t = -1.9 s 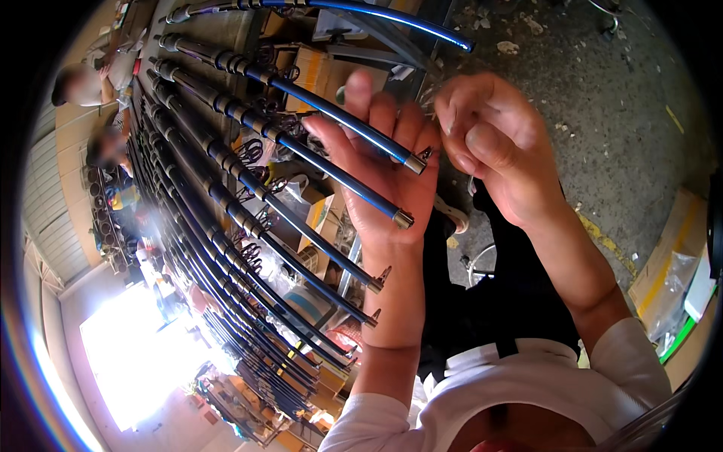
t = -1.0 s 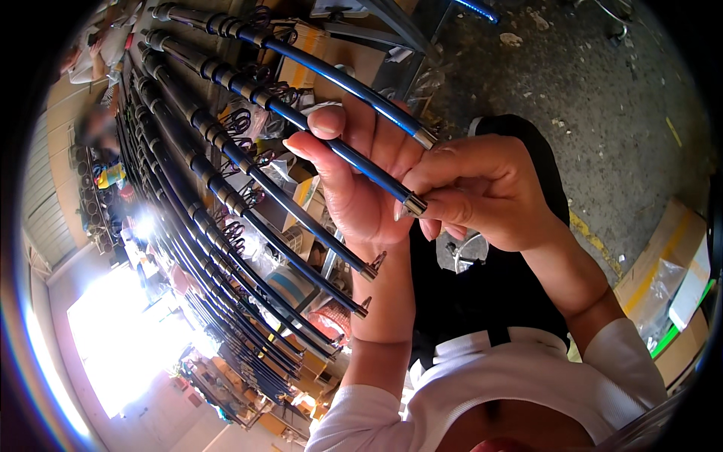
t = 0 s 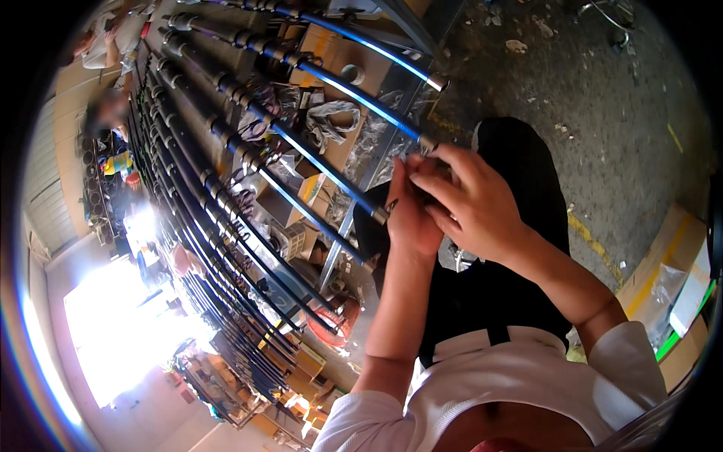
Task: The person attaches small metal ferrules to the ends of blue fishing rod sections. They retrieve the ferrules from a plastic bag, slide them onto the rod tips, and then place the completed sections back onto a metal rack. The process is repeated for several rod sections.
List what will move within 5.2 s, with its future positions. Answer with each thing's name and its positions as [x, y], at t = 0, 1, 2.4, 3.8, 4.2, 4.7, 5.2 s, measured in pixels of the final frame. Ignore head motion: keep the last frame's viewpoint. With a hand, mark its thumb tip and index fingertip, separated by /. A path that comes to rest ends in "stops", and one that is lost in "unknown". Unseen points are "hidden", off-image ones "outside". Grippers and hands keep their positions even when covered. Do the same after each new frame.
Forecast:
blue telescopic fishing rod: [300, 14] [300, 14] [300, 14] [300, 14] outside stops
small metal ferrule: hidden hidden hidden [541, 110] [521, 44] [498, 42] [479, 40]
left hand: [393, 161]/[419, 160] [407, 299]/[419, 311] [407, 242]/[413, 226] [459, 88]/[482, 91] [353, 8]/outside outside [372, 11]/outside
right hand: [437, 205]/[425, 182] outside [421, 272]/[420, 266] [540, 126]/[538, 102] [522, 60]/[536, 37] [503, 58]/[513, 36] [489, 44]/[489, 17]

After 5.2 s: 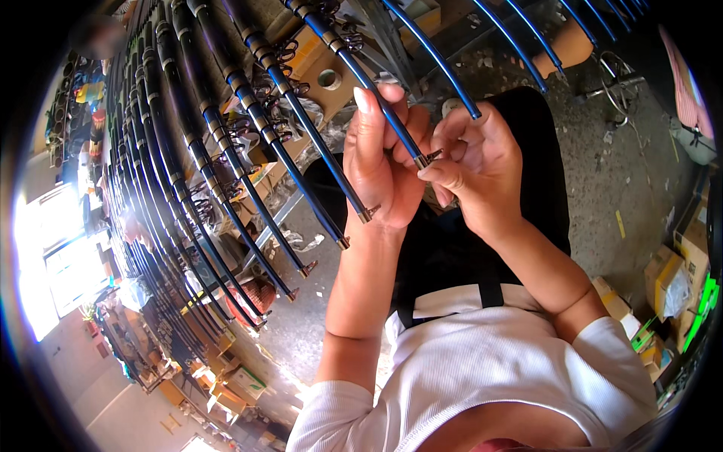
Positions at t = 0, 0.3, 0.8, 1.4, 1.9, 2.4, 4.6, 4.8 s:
blue telescopic fishing rod: [336, 44] [307, 30] stops
blue telescopic fishing rod: [391, 6] [391, 6] [391, 6] [384, 3] outside outside stops
blue telescopic fishing rod: [480, 5] [480, 5] [480, 5] [480, 5] [480, 5] [480, 5] outside outside
small metal ferrule: [423, 162] [382, 178] stops
small metal ferrule: hidden hidden hidden [473, 142] [463, 121] [440, 129] stops
left hand: [349, 101]/[392, 95] [385, 124]/[425, 119] [419, 139]/[451, 143] [373, 57]/[430, 52] [402, 54]/[435, 64] [418, 112]/[456, 108] [447, 89]/[487, 93] [464, 100]/[495, 104]
right hand: [427, 170]/[444, 140] [432, 183]/[425, 164] [451, 198]/[444, 190] [467, 159]/[474, 138] [458, 139]/[465, 119] [461, 163]/[458, 149] [489, 139]/[493, 121] [498, 144]/[496, 134]

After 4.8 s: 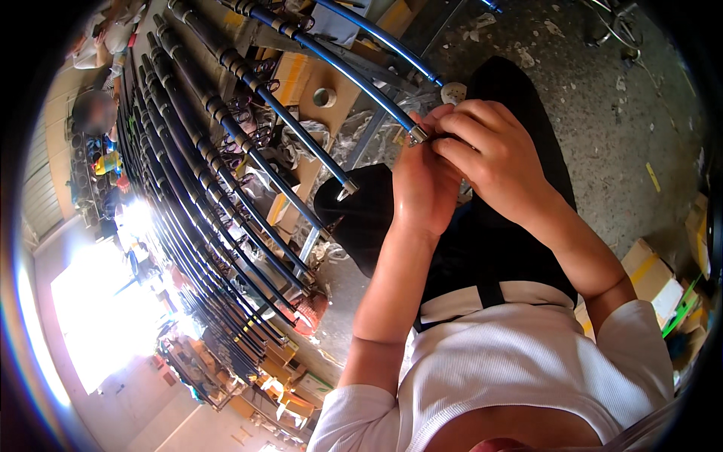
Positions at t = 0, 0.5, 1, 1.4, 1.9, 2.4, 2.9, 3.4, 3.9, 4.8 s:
blue telescopic fishing rod: [325, 3] [325, 3] [325, 3] outside outside outside outside stops
small metal ferrule: hidden hidden [453, 139] [470, 107] [448, 89] [437, 94] [410, 115] stops
small metal ferrule: hidden hidden hidden hidden hidden hidden hidden [483, 67] [476, 59] [441, 69]
left hand: [410, 116]/[450, 106] [414, 109]/[457, 102] [414, 107]/[449, 107] [336, 46]/[389, 32] [336, 38]/[378, 30] [364, 57]/[419, 42] [430, 78]/[472, 78] outside outside [449, 57]/[486, 57]
right hand: [456, 153]/[451, 144] [464, 143]/[461, 135] [452, 151]/[453, 134] [468, 129]/[477, 109] [450, 111]/[459, 90] [455, 117]/[459, 89] [471, 131]/[472, 114] [499, 67]/[507, 55] [490, 51]/[495, 41] [498, 103]/[496, 96]

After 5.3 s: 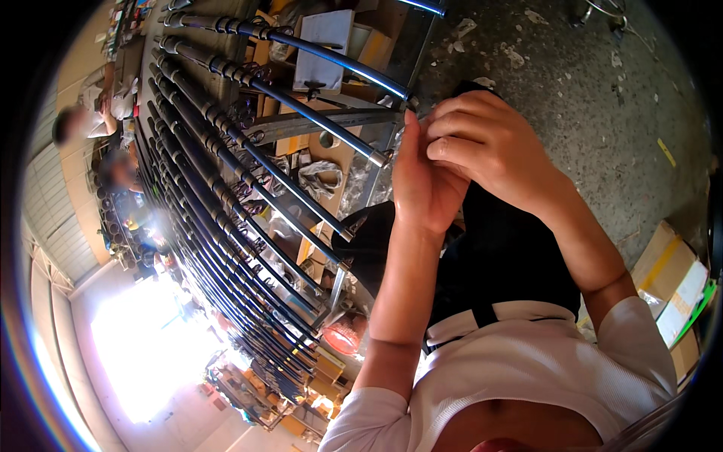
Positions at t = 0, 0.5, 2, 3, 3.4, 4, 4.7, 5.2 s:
blue telescopic fishing rod: [409, 2] [409, 2] [409, 2] [409, 2] outside stops
small metal ferrule: hidden [441, 117] [409, 107] [386, 131] stops
small metal ferrule: hidden hidden hidden [451, 109] [464, 61] [439, 52] [408, 71] [408, 71]
left hand: [403, 117]/[449, 104] [410, 100]/[443, 94] [310, 77]/[358, 65] [405, 71]/[442, 68] [305, 25]/outside [323, 11]/outside [407, 54]/[446, 49] [428, 43]/[472, 36]
right hand: [452, 161]/[445, 152] [444, 129]/[441, 110] [418, 105]/[428, 69] [452, 121]/[462, 104] [473, 67]/[482, 48] [453, 54]/[457, 35] [470, 97]/[463, 84] [485, 79]/[482, 68]

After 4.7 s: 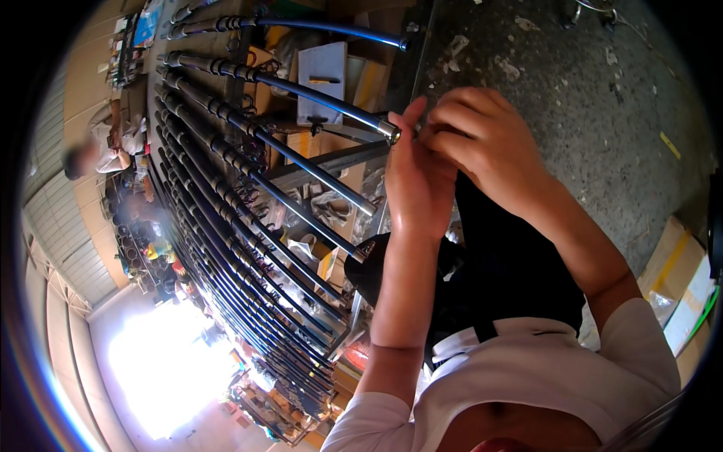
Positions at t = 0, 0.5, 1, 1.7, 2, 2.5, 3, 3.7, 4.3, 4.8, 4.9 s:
small metal ferrule: hidden hidden [454, 88] [428, 78] [420, 97] [415, 90] [414, 78] hidden hidden hidden hidden
clear plastic bag of ferrules: hidden hidden hidden hidden hidden hidden hidden [248, 430] [261, 386] [255, 385] [254, 389]
left hand: [386, 119]/[427, 100] [406, 102]/[451, 84] [367, 68]/[402, 45] [302, 55]/[334, 31] [298, 54]/[334, 34] [308, 59]/[350, 37] [341, 72]/[380, 40] [347, 395]/[365, 383] [269, 380]/[261, 382] [249, 381]/[253, 382] [239, 391]/[239, 390]
right hand: [451, 151]/[444, 139] [464, 133]/[460, 123] [463, 81]/[480, 65] [441, 56]/[437, 53] [431, 74]/[436, 69] [419, 75]/[427, 55] [496, 52]/[466, 76] [513, 158]/[515, 172] [498, 213]/[503, 219] [462, 267]/[467, 271] [457, 278]/[460, 278]

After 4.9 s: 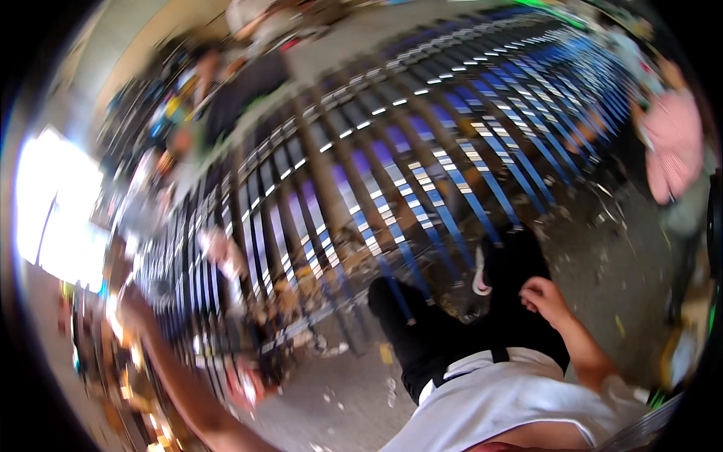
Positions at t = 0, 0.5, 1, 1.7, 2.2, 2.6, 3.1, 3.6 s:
clear plastic bag of ferrules: [147, 304] [224, 295] [646, 187] [644, 215] [639, 216] [636, 207] [638, 192] [659, 174]
left hand: [121, 289]/[121, 288] [153, 265]/[155, 307] [619, 241]/[599, 275] [571, 255]/[567, 230] [574, 247]/[574, 223] [575, 240]/[582, 221] [588, 223]/[591, 206] [620, 197]/[616, 199]
right hand: [517, 295]/[517, 296] [521, 333]/[495, 317] [600, 269]/[546, 258] [623, 216]/[607, 205] [619, 211]/[612, 201] [627, 199]/[619, 188] [628, 203]/[614, 196] [630, 205]/[613, 188]

